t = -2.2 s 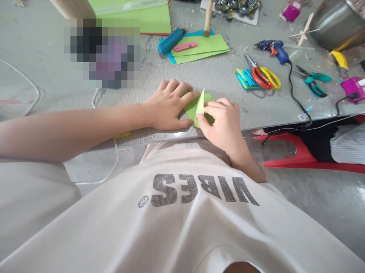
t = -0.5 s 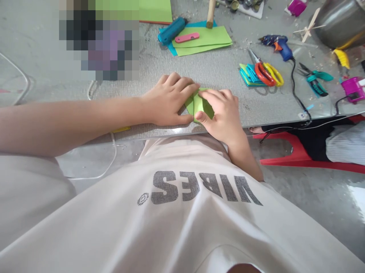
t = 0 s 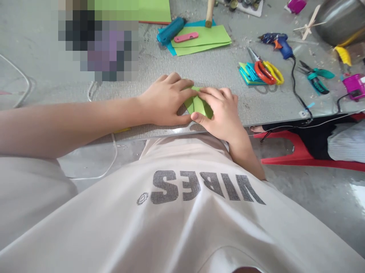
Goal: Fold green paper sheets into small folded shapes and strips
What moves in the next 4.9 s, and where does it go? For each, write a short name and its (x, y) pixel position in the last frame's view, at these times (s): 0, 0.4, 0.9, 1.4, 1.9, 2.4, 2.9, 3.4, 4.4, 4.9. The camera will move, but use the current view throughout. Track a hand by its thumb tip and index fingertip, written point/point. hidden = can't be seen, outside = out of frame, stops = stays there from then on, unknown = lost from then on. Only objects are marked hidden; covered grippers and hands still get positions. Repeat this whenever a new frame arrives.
folded light green paper: (199, 104) (202, 105) (201, 105) (203, 105) (207, 101) (204, 103) (202, 102) (201, 103) (203, 104) (205, 102)
left hand: (194, 119)/(201, 99) (192, 119)/(202, 93) (190, 119)/(200, 95) (191, 118)/(198, 93) (192, 116)/(202, 95) (192, 112)/(201, 94) (191, 113)/(201, 95) (195, 112)/(200, 95) (193, 118)/(202, 94) (195, 111)/(201, 97)
right hand: (184, 117)/(191, 96) (194, 120)/(191, 100) (203, 146)/(193, 107) (211, 141)/(199, 97) (221, 119)/(208, 88) (213, 141)/(206, 120) (213, 144)/(200, 119) (215, 145)/(203, 124) (213, 113)/(191, 96) (212, 112)/(194, 96)

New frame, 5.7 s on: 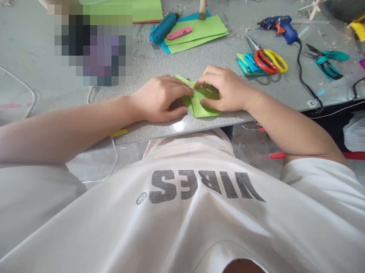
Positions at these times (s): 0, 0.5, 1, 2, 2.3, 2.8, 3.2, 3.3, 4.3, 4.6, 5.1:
folded light green paper: (201, 99) (198, 97) (201, 95) (199, 95) (198, 95) (198, 96) (197, 96) (197, 95) (204, 96) (205, 97) (207, 114)
left hand: (185, 111)/(199, 105) (188, 101)/(200, 102) (191, 105)/(200, 101) (196, 101)/(196, 95) (195, 95)/(196, 87) (196, 89)/(195, 85) (196, 82)/(193, 83) (198, 78)/(192, 80) (195, 107)/(194, 103) (196, 113)/(192, 98) (194, 127)/(198, 117)
right hand: (196, 103)/(192, 91) (194, 106)/(189, 83) (199, 107)/(194, 104) (202, 111)/(196, 117) (201, 111)/(194, 116) (208, 109)/(194, 119) (205, 109)/(195, 122) (206, 109)/(195, 121) (212, 141)/(203, 124) (217, 132)/(215, 120) (223, 127)/(216, 136)

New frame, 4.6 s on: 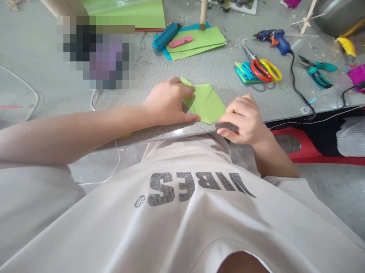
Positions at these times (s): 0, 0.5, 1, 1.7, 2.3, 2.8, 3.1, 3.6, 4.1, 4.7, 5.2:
folded light green paper: (205, 102) (206, 118) (214, 93) (199, 92) (194, 103) (193, 106) (193, 105) (194, 107) stops
left hand: (195, 117)/(192, 102) (193, 131)/(197, 121) (205, 104)/(192, 113) (189, 95)/(182, 93) (191, 119)/(185, 115) (191, 128)/(190, 121) unknown
right hand: (215, 136)/(214, 124) (221, 131)/(215, 140) (217, 114)/(235, 64) (196, 95)/(197, 70) (201, 113)/(202, 111) (195, 123)/(195, 110) (195, 125)/(192, 107) (200, 128)/(194, 111) (208, 128)/(192, 113) (212, 124)/(195, 100) (208, 126)/(191, 104)

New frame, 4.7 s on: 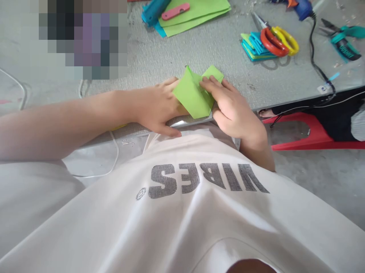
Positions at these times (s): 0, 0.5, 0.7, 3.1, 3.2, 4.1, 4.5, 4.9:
folded light green paper: (197, 93) (196, 93) (199, 93) (207, 84) (206, 84) (205, 87) stops
left hand: (183, 134)/(187, 119) (185, 137)/(188, 120) (196, 127)/(193, 117) (190, 130)/(210, 112) (190, 129)/(211, 114) (188, 130)/(207, 116) (189, 132)/(209, 113) (191, 135)/(215, 111)
right hand: (215, 111)/(195, 85) (211, 113)/(191, 89) (209, 115)/(189, 90) unknown

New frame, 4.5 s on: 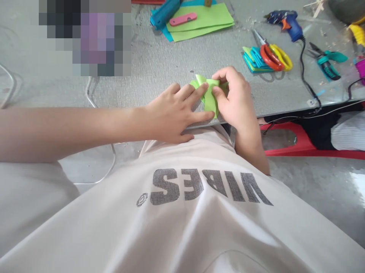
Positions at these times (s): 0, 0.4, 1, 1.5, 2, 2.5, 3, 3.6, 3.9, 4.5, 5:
folded light green paper: (209, 94) (208, 94) (205, 98) (203, 95) (202, 94) (203, 94) (205, 94) (204, 99) stops
left hand: (189, 135)/(210, 118) (191, 139)/(217, 116) (197, 94)/(195, 77) (189, 103)/(200, 80) (189, 111)/(185, 109) (195, 117)/(183, 112) unknown
right hand: (209, 88)/(208, 82) (211, 90)/(209, 82) (205, 96)/(206, 96) (203, 125)/(210, 105) (208, 113)/(205, 104) (207, 113)/(207, 108) (210, 114)/(211, 108) (212, 120)/(212, 120) (212, 122)/(216, 122) (209, 120)/(213, 117) (211, 120)/(212, 117)

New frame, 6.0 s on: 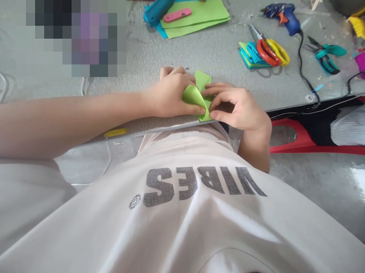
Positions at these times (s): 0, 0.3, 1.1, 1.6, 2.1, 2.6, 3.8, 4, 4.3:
left hand: (204, 113)/(190, 106) (203, 104)/(189, 104) (195, 99)/(186, 94) (189, 101)/(187, 93) (188, 100)/(189, 95) (185, 100)/(189, 94) (199, 113)/(202, 118) (193, 116)/(204, 115) (194, 118)/(203, 116)
right hand: (206, 118)/(209, 117) (204, 118)/(208, 118) (202, 119)/(211, 115) (203, 119)/(210, 115) (200, 117)/(208, 114) (195, 112)/(206, 112) (190, 113)/(206, 111) (190, 116)/(205, 111) (191, 118)/(205, 111)

